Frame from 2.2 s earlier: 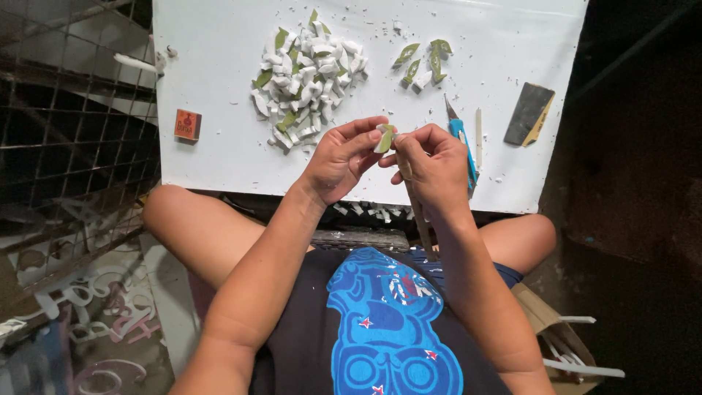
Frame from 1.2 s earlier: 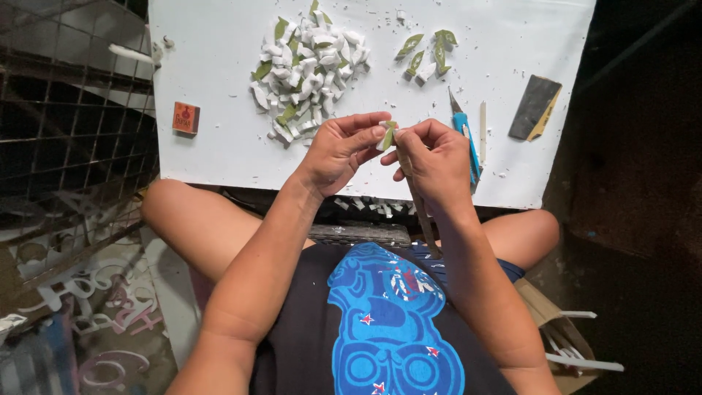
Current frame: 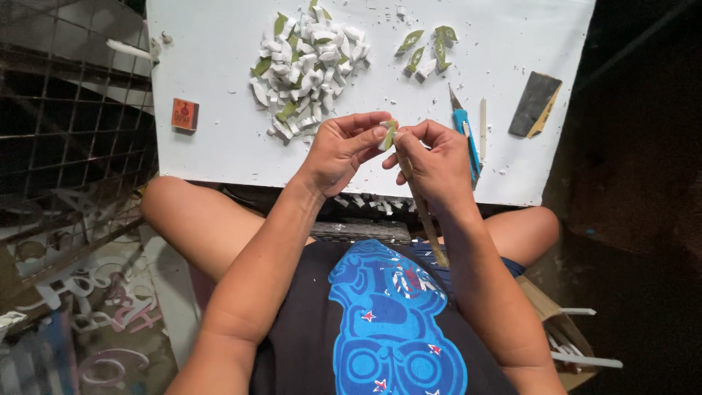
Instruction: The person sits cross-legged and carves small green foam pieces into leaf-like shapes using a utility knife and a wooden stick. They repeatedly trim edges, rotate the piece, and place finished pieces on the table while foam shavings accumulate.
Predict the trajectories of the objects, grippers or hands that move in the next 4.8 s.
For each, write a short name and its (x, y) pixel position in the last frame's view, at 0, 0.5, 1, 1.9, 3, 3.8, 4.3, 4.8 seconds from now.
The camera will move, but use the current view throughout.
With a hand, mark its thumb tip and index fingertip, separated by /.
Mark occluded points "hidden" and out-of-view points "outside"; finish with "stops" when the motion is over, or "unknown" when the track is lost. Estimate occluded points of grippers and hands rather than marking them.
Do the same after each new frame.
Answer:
right hand: (399, 139)/(396, 145) (399, 141)/(398, 148) (399, 139)/(397, 145) (400, 142)/(399, 148) (400, 141)/(401, 151) (406, 147)/(406, 157) (418, 134)/(417, 143) (404, 138)/(402, 142)

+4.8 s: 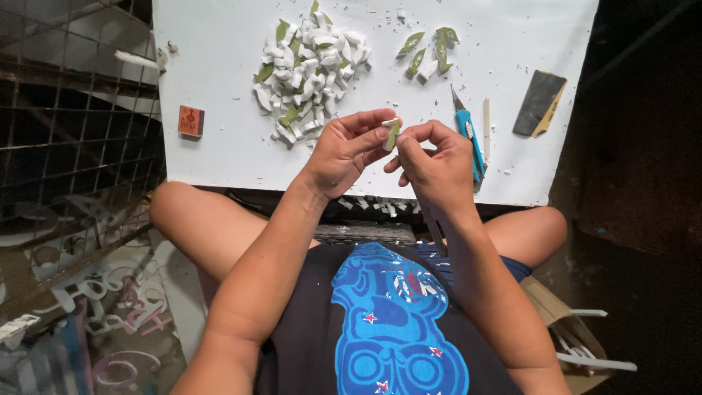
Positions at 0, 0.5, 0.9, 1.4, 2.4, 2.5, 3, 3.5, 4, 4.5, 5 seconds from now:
long flat brown wooden stick: (424, 204) (423, 195) (424, 204) (424, 201) (428, 200) (428, 200) (429, 204) (425, 195) (417, 199) (425, 181) (427, 180)
right hand: (403, 141)/(401, 146) (418, 130)/(414, 137) (410, 145)/(408, 152) (416, 144)/(415, 153) (410, 138)/(409, 146) (409, 139)/(408, 147) (406, 148)/(406, 153) (415, 138)/(411, 143) (410, 141)/(410, 148) (437, 124)/(437, 133) (432, 120)/(430, 129)

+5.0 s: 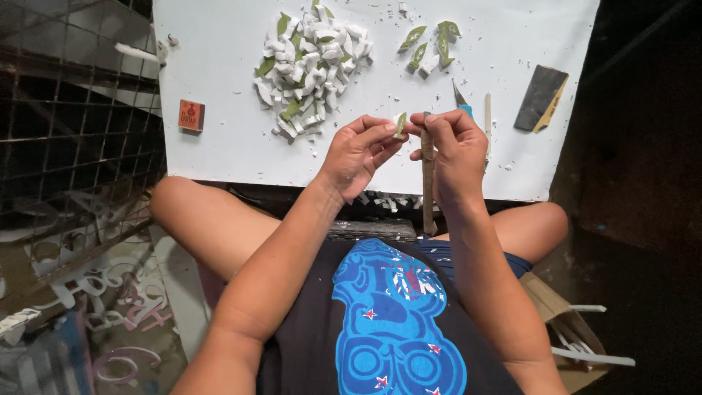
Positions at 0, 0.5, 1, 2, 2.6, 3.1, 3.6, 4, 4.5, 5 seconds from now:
long flat brown wooden stick: (428, 176) (429, 182) (424, 187) (423, 187) (426, 188) (425, 186) (425, 189) (422, 186) (421, 189) (420, 195)
left hand: (391, 128)/(390, 122) (389, 130)/(394, 107) stops
right hand: (432, 115)/(431, 125) (418, 124)/(418, 131) (407, 124)/(407, 132) (405, 126)/(404, 132) (403, 129)/(404, 136) (410, 125)/(410, 133) (406, 127)/(406, 133) (407, 125)/(408, 134) (406, 126)/(406, 135) (401, 130)/(403, 139)

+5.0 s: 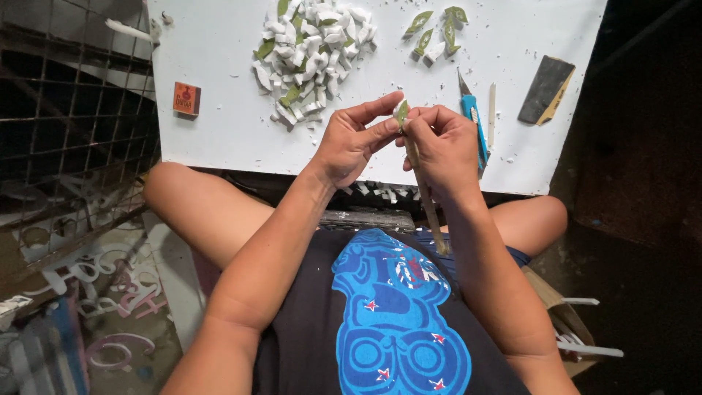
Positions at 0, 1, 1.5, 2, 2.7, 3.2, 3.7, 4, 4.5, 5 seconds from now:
green and white foam leaf: (401, 113) (397, 112) (401, 114) (398, 114) (390, 102) (391, 104) stops
long flat brown wooden stick: (424, 189) (429, 178) (427, 174) (426, 174) (428, 177) (428, 184) stops
left hand: (397, 121)/(397, 95) (395, 121)/(397, 91) (383, 107)/(392, 100) (401, 123)/(402, 94) (393, 113)/(393, 83) (395, 115)/(395, 85) (397, 116)/(397, 85) stops
right hand: (408, 121)/(409, 130) (428, 114)/(428, 124) (428, 112)/(427, 121) (420, 110)/(420, 122) (411, 116)/(411, 122) (404, 118)/(403, 122) stops

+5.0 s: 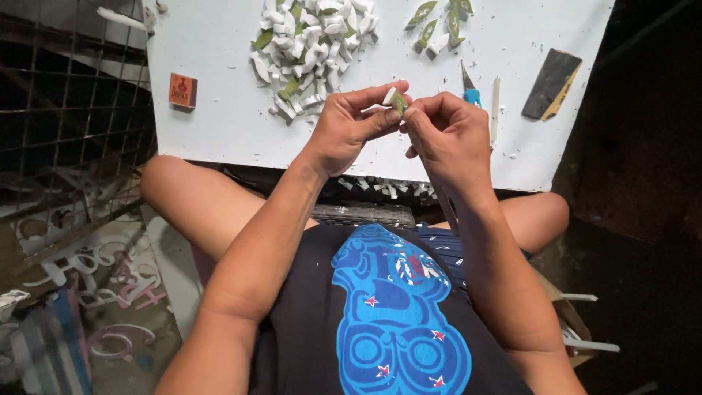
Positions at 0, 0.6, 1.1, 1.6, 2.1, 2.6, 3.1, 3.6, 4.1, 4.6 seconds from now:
long flat brown wooden stick: (434, 181) (434, 178) (433, 177) (439, 181) (445, 186) (452, 192) (437, 178) stops
right hand: (406, 114)/(407, 120) (408, 113)/(409, 119) (415, 111)/(414, 119) (412, 136)/(413, 145) (419, 127)/(420, 141) (427, 136)/(430, 141) (413, 112)/(413, 121) stops

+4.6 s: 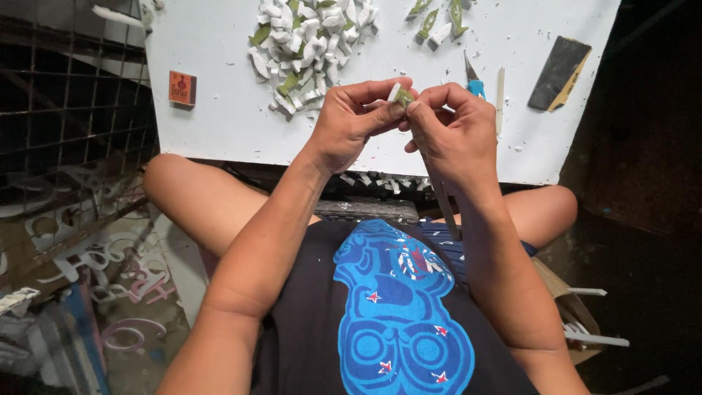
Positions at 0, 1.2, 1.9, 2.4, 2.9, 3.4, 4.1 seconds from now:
green and white foam leaf: (401, 97) (401, 91) (405, 96) (407, 101) (410, 83) (415, 88) (405, 86)
long flat brown wooden stick: (434, 178) hidden (444, 150) (446, 150) (436, 146) (434, 141) (442, 166)
left hand: (404, 106)/(407, 80) (400, 107)/(407, 76) (394, 108)/(388, 83) (394, 105)/(400, 94) (406, 91)/(406, 89) (403, 92)/(408, 83) (390, 90)/(407, 62)
right hand: (414, 105)/(414, 114) (407, 127)/(410, 131) (442, 105)/(446, 108) (421, 94)/(419, 98) (422, 84)/(424, 91) (433, 80)/(432, 88) (420, 94)/(423, 102)

